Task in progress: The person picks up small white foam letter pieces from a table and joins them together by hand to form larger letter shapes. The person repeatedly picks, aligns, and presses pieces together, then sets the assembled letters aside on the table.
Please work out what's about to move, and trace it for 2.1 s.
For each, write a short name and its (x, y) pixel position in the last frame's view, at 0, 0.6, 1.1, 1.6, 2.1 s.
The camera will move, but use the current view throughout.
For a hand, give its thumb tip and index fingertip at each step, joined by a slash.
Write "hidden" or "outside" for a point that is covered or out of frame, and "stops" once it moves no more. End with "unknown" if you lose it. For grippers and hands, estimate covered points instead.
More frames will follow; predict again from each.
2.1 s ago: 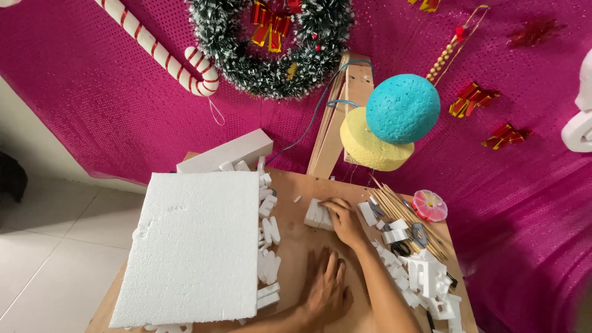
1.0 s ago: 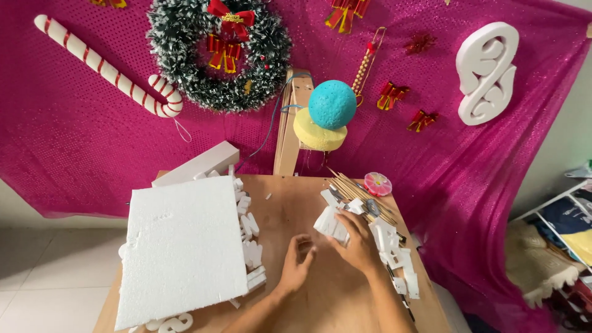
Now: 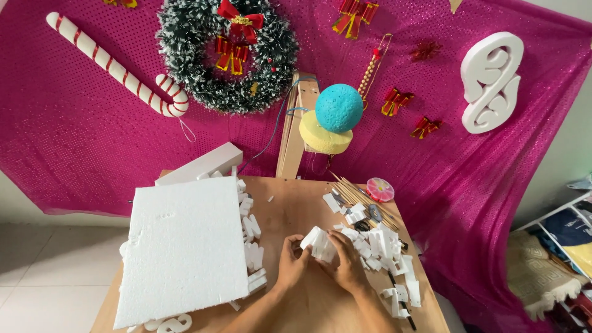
white foam block offcut: (326, 248) (329, 250) (329, 250) (350, 232) (336, 228)
right hand: (318, 259)/(329, 234) (319, 261)/(334, 235) (321, 262)/(337, 237) (342, 236)/(352, 219) (318, 242)/(322, 230)

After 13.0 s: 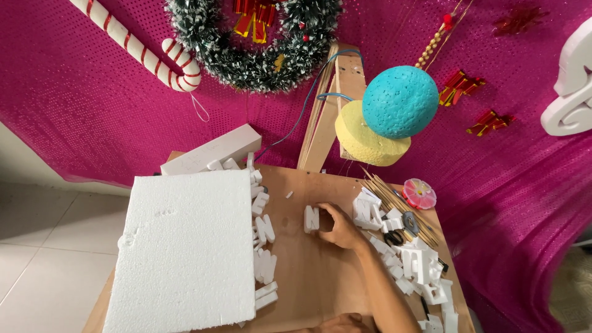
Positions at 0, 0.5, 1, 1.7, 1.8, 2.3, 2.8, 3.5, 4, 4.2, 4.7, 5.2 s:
white foam letter N: (312, 218) (312, 217) (311, 216) (309, 213) (308, 213) (307, 214) (306, 213) (306, 212) (306, 211) (306, 210) (306, 210) (309, 206)
right hand: (317, 235)/(314, 203) (318, 235)/(315, 203) (310, 231)/(317, 201) (309, 228)/(314, 201) (311, 228)/(314, 203) (315, 217)/(312, 203) (313, 217)/(312, 202) (313, 216)/(312, 201) stops

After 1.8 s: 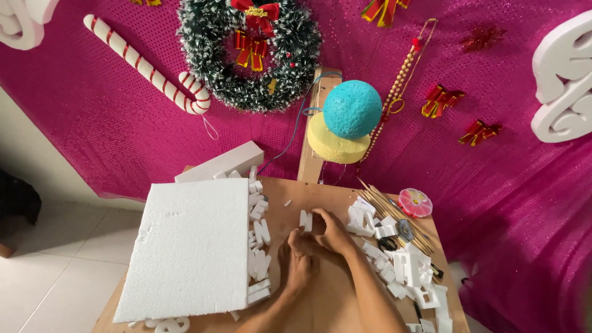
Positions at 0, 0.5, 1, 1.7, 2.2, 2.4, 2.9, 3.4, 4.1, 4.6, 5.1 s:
white foam letter N: (306, 220) (306, 221) (305, 221) (304, 219) (304, 218) (304, 218) (304, 218) (306, 213) (317, 208) stops
left hand: (312, 245)/(308, 233) (309, 256)/(304, 231) (310, 258)/(307, 231) (310, 261)/(300, 229) (311, 260)/(299, 229) (311, 262)/(299, 229) (310, 261)/(300, 229) (309, 262)/(301, 228) (311, 259)/(299, 230) (315, 250)/(296, 225) (299, 238)/(294, 232)
right hand: (309, 233)/(312, 211) (313, 224)/(310, 211) (311, 224)/(311, 211) (311, 223)/(310, 210) (310, 223)/(310, 209) (310, 223)/(310, 210) (310, 222)/(310, 209) (310, 219)/(313, 201) (314, 215)/(325, 197) stops

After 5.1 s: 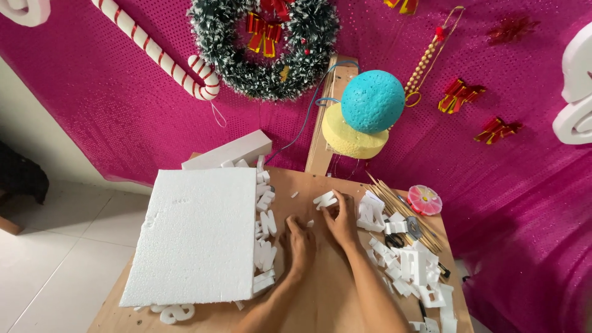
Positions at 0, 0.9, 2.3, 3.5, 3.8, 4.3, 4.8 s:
white foam letter N: (326, 200) (325, 201) (320, 205) (315, 210) stops
left hand: (305, 229)/(300, 223) (371, 260)/(373, 260) (365, 306)/(361, 304) (347, 304)/(359, 302) (334, 269)/(322, 242) (311, 242)/(299, 217) (311, 246)/(303, 215)
right hand: (322, 207)/(334, 189) (322, 207)/(334, 191) (325, 205)/(328, 195) (320, 208)/(323, 198) stops

